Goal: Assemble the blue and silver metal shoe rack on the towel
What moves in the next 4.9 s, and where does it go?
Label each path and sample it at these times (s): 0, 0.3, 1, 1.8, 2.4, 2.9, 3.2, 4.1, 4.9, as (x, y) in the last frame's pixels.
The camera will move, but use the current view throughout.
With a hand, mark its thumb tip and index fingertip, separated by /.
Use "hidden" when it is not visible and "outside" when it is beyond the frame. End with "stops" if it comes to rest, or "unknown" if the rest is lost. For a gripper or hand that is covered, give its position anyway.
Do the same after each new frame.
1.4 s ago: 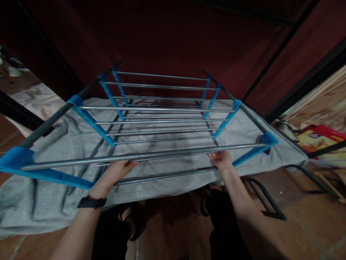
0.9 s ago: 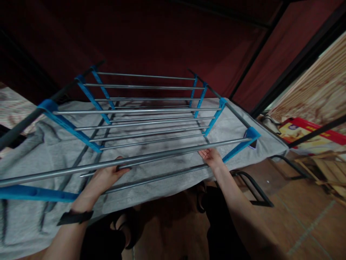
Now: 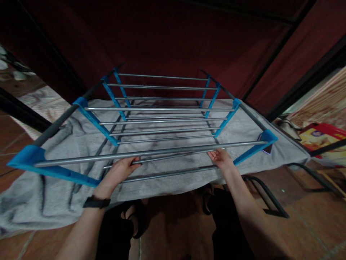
silver metal rod: (169, 156) (169, 157) (173, 159) (177, 165) (177, 165) (176, 166) (175, 168) (173, 177) (172, 170)
left hand: (139, 164)/(138, 162) (138, 165)/(136, 163) (143, 170)/(141, 164) (135, 177)/(134, 172) (132, 175)/(130, 170) (133, 174)/(129, 168) (133, 174)/(130, 170) (132, 187)/(132, 183) (124, 185)/(126, 179)
right hand: (215, 150)/(217, 147) (216, 149)/(217, 148) (220, 150)/(223, 151) (222, 153)/(224, 155) (221, 156)/(224, 157) (224, 158)/(227, 158) (225, 161)/(228, 160) (233, 170)/(233, 166) (225, 157)/(224, 158)

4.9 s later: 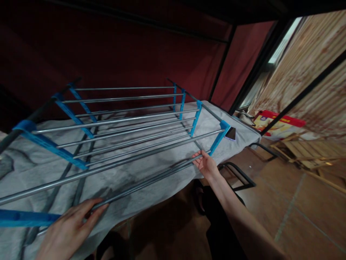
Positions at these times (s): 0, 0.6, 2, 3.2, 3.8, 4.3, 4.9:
silver metal rod: (154, 177) (158, 179) (157, 180) (158, 178) (155, 178) (152, 180) (148, 182)
left hand: (101, 209)/(104, 203) (105, 210)/(107, 205) (119, 204)/(117, 203) (120, 203)/(118, 202) (117, 202)/(118, 198) (116, 202)/(117, 197) (113, 204)/(111, 198)
right hand: (201, 151)/(200, 153) (201, 152)/(201, 152) (204, 156)/(204, 153) (205, 154)/(204, 152) (205, 154)/(204, 153) (173, 175)/(174, 180) (133, 194)/(120, 193)

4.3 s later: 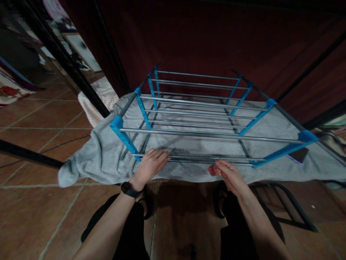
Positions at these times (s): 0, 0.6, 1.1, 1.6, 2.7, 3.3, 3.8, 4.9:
left hand: (168, 160)/(168, 157) (167, 160)/(166, 156) (111, 140)/(128, 145) (120, 136)/(132, 149) (131, 138)/(132, 149) (132, 140)/(132, 147) (132, 139)/(132, 147) (133, 142)/(132, 148)
right hand: (217, 162)/(215, 167) (179, 161)/(170, 156) (180, 160)/(172, 156) (153, 161)/(150, 156) (140, 160)/(141, 161) (140, 158)/(139, 156) (138, 160)/(139, 157) (140, 158)/(142, 157)

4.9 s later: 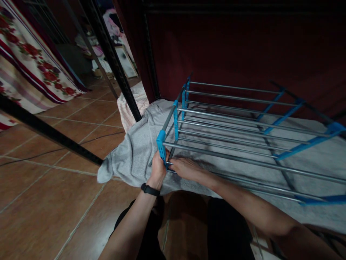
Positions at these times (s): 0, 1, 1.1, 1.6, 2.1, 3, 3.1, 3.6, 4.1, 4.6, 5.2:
right hand: (170, 168)/(170, 167) (177, 188)/(170, 182) (185, 190)/(179, 187) (194, 178)/(192, 174) (195, 177)/(193, 175) (196, 178)/(192, 176) (196, 178)/(192, 176) (196, 178)/(192, 175) (195, 178)/(190, 173) stops

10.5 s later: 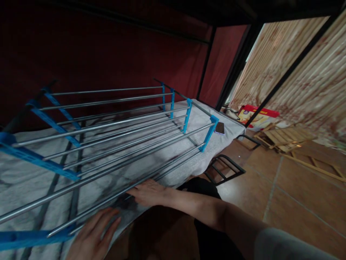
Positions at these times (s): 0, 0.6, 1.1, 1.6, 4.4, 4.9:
right hand: (133, 198)/(127, 193) (189, 167)/(183, 168) (203, 153)/(202, 150) stops

